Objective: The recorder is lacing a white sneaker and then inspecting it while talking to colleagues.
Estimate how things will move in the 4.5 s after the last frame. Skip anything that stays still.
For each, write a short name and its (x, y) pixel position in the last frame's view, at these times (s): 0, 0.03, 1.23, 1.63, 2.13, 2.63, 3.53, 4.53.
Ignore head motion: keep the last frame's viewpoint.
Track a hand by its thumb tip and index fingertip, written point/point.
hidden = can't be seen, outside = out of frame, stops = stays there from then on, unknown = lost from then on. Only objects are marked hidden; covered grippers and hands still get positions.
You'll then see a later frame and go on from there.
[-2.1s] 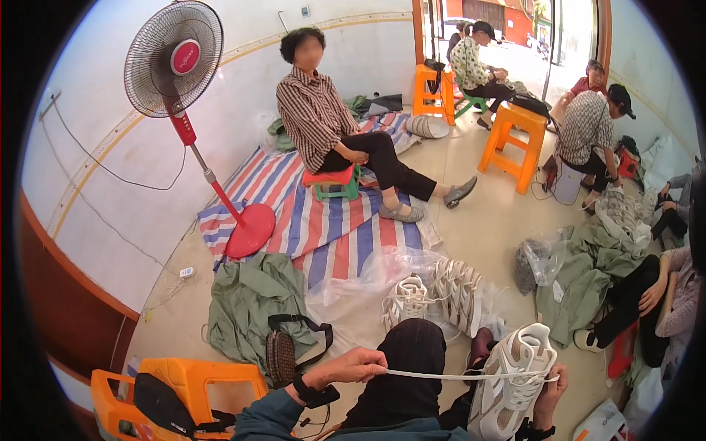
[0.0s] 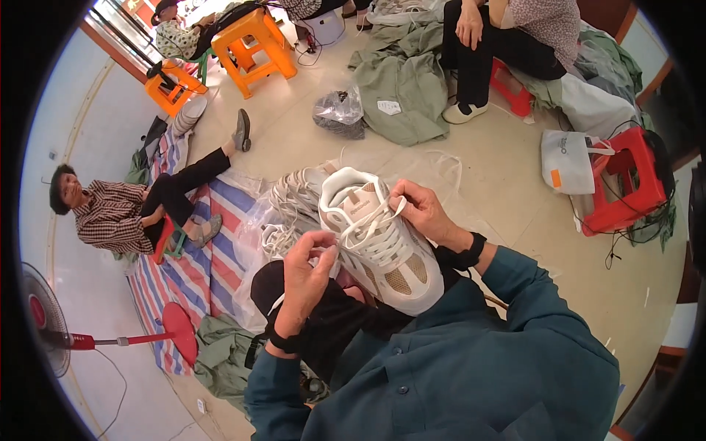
white and beige sneaker: (381, 240) (380, 242) (390, 242) (363, 245) (372, 248) (371, 244) stops
white shoelace: (373, 225) (373, 226) (386, 223) (358, 231) (368, 235) (364, 231) (367, 228) (370, 228)
left hand: (331, 251)/(330, 238) (334, 251)/(333, 238) (235, 268)/(231, 255) (315, 262)/(316, 251) (336, 261)/(331, 259) (314, 261)/(317, 254) (314, 263)/(318, 261) (321, 276)/(323, 270)
right hand: (390, 204)/(394, 207) (390, 205)/(394, 208) (406, 199)/(417, 203) (381, 205)/(385, 209) (382, 218)/(385, 214) (387, 202)/(390, 212) (394, 211)/(405, 220) (397, 206)/(394, 202)

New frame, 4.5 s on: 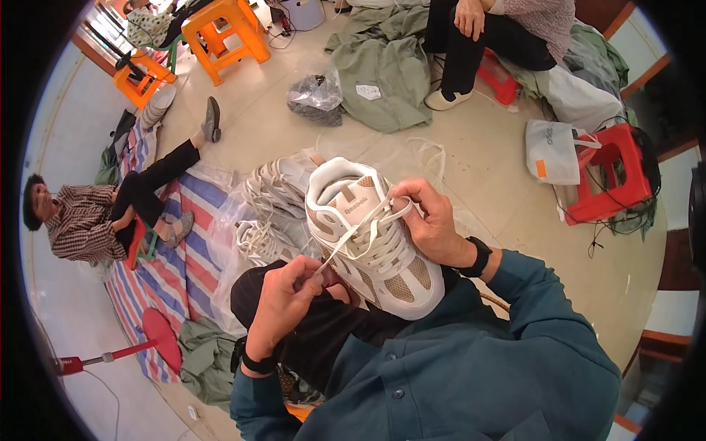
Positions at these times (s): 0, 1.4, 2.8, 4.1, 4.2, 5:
left hand: (317, 278)/(318, 271) (290, 277)/(293, 266) (339, 237)/(329, 240) (331, 252)/(327, 246) (326, 249)/(324, 245) (320, 251)/(314, 245)
right hand: (399, 200)/(396, 195) (389, 207)/(391, 202) (394, 188)/(396, 184) (363, 177)/(348, 177) (359, 184)/(344, 190) (382, 200)/(386, 196)

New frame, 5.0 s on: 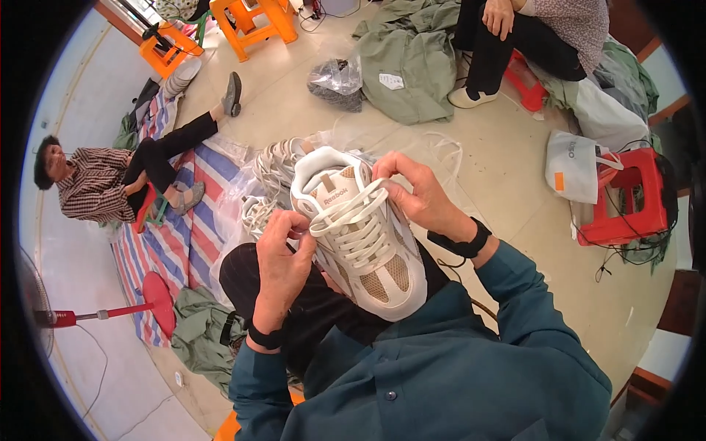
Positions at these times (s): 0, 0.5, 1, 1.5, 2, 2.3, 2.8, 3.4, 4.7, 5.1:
white shoelace: (351, 208) (354, 208) (355, 206) (353, 205) (348, 199) (355, 197) (348, 193) (352, 199) stops
left hand: (309, 233)/(303, 226) (313, 228)/(307, 223) (312, 228)/(308, 224) (299, 228)/(296, 224) (250, 273)/(246, 265) (216, 288)/(215, 279) (212, 318)/(214, 322) (226, 298)/(224, 294) (301, 213)/(308, 208) (303, 210)/(314, 197)
right hand: (378, 189)/(383, 185) (391, 164)/(385, 168) (403, 154)/(391, 166) (397, 163)/(394, 158) (441, 159)/(442, 157) (475, 155)/(474, 153) (500, 176)/(498, 176) (464, 183)/(454, 174) (369, 170)/(376, 172) (370, 171)/(378, 171)

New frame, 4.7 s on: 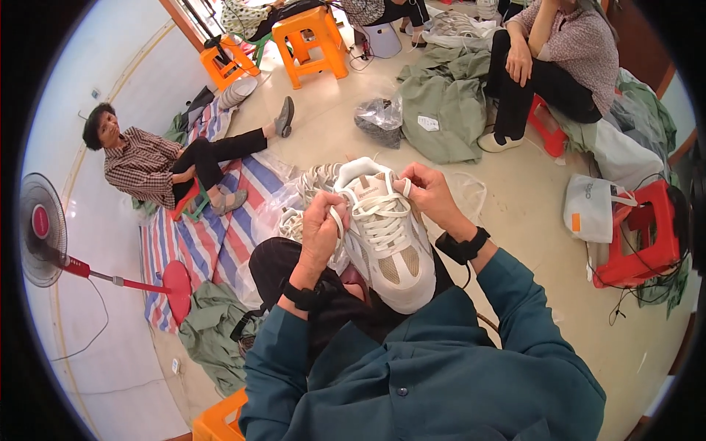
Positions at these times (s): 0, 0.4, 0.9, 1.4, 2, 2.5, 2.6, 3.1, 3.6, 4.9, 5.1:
white shoelace: (378, 211) (378, 207) (384, 212) (383, 210) (385, 214) (390, 214) (389, 214) (386, 226) (381, 224) stops
left hand: (336, 212)/(343, 207) (339, 208)/(349, 199) (355, 202)/(348, 205) (353, 205)/(352, 206) (355, 215)/(357, 211) (362, 211)/(362, 210) (364, 212)/(364, 211) (364, 218)/(363, 218) (358, 211)/(362, 213) (349, 231)/(347, 216) (343, 241)/(346, 230)
right hand: (395, 182)/(401, 186) (396, 184)/(403, 185) (403, 188)/(406, 189) (408, 186)/(403, 184) (409, 191)/(407, 190) (413, 174)/(407, 173) (388, 180)/(387, 176) (379, 217)/(372, 212) (368, 204)/(370, 200) (407, 166)/(401, 158) (379, 188)/(371, 182)

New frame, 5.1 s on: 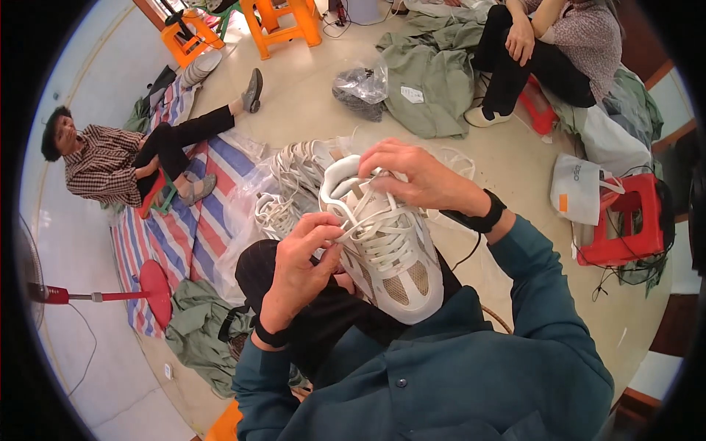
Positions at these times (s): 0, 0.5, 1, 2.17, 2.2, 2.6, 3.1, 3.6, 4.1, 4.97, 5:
left hand: (338, 246)/(341, 233) (323, 217)/(327, 202) (338, 224)/(342, 194) (352, 190)/(359, 183) (355, 189)/(362, 184) (364, 201)/(371, 192) (379, 203)/(382, 197) (362, 205)/(361, 205) (288, 238)/(283, 234) (331, 224)/(329, 216) (332, 223)/(329, 217)
right hand: (378, 181)/(368, 173) (368, 186)/(369, 180) (388, 177)/(393, 171) (400, 187)/(395, 183) (400, 191)/(394, 186) (395, 198)/(387, 193) (407, 210)/(399, 203) (387, 195)/(379, 195) (390, 213)/(384, 206) (411, 192)/(412, 183) (414, 181)/(417, 174)

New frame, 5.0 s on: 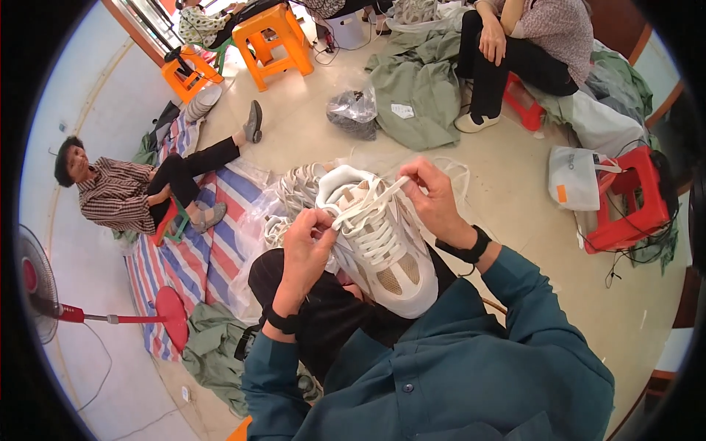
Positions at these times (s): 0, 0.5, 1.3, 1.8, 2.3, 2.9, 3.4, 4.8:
white and beige sneaker: (376, 240) (374, 242) (376, 240) (375, 236) (379, 240) (383, 237) (378, 243) (382, 227)
left hand: (332, 230)/(328, 225) (318, 236)/(316, 229) (292, 275)/(290, 269) (285, 276)/(290, 269) (286, 276)/(289, 272) (294, 289)/(298, 283) (326, 335)/(328, 326) (310, 326)/(313, 318)
right hand: (400, 185)/(401, 178) (394, 181)/(393, 194) (387, 189)/(389, 196) (391, 191)/(392, 193) (397, 192)/(400, 196) (406, 178)/(399, 167) (413, 244)/(407, 236) (410, 237)/(406, 230)

